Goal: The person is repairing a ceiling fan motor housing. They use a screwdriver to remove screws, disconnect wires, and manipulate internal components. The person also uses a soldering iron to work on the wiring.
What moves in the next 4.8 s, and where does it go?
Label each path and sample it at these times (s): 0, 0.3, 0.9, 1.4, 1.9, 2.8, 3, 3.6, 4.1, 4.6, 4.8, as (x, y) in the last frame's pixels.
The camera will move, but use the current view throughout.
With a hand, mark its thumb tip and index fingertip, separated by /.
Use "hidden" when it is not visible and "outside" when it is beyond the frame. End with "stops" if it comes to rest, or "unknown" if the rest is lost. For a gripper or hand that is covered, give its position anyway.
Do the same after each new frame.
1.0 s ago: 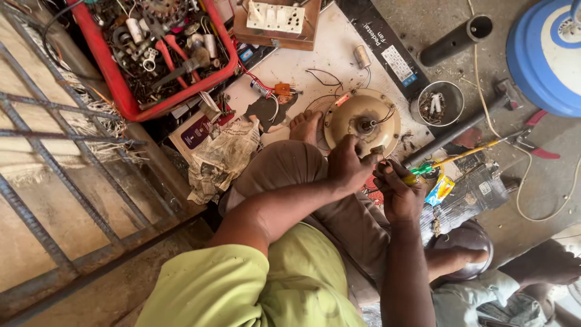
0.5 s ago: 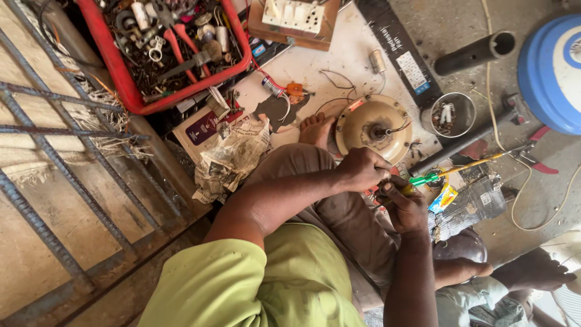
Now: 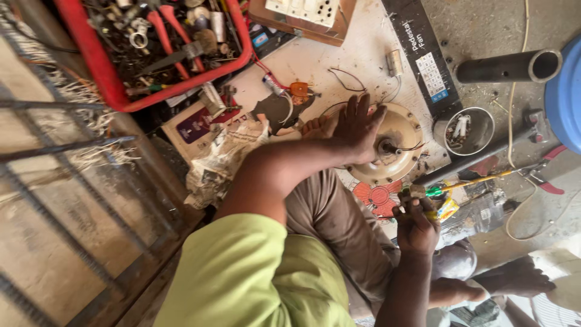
beige round fan motor housing: (385, 145) (385, 145) (385, 145) (385, 145) (385, 145) (385, 145) (385, 145) (388, 159) (368, 195) (369, 199) (362, 196)
yellow-handled screwdriver: (425, 214) (425, 218) (434, 238) (430, 230) (430, 227) (427, 219) (425, 216) (435, 225) (431, 225) (427, 217) (412, 210)
small white plastic fitting: (138, 35) (138, 35) (140, 32) (137, 36) (140, 53) (129, 43) stops
left hand: (370, 158)/(383, 104) (374, 158)/(376, 113) (131, 10)/(126, 8) (149, 37)/(129, 9) (154, 47)/(139, 33) (168, 12)/outside (349, 152)/(357, 126) (390, 153)/(382, 117) (385, 171)/(383, 147) (410, 173)/(415, 165) (394, 172)/(395, 167)
right hand: (415, 203)/(417, 194) (416, 208)/(418, 202) (426, 224)/(426, 221) (423, 215)/(422, 211) (421, 212)/(421, 206) (418, 205)/(420, 199) (417, 203)/(420, 197) (432, 208)/(434, 201) (425, 208)/(428, 201) (407, 209)/(417, 200) (395, 207)/(400, 198)

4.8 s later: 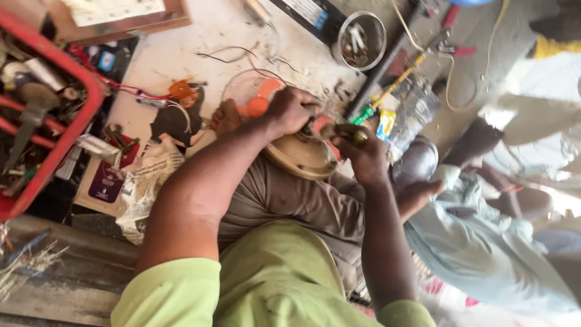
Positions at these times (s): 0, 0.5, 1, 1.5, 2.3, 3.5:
beige round fan motor housing: (302, 151) (297, 158) (296, 158) (293, 157) (289, 166) (298, 154)
yellow-handled screwdriver: (355, 136) (324, 140) (375, 152) (325, 143) (313, 144) (364, 136)
left hand: (321, 110)/(321, 104) (302, 139)/(300, 131) (314, 120)/(316, 112) (315, 121)/(310, 112) (291, 143)/(298, 124) (300, 130)/(295, 119)
right hand: (339, 142)/(340, 131) (309, 145)/(314, 136) (364, 144)/(367, 140) (315, 152)/(317, 141) (300, 147)/(308, 141) (368, 138)/(373, 130)

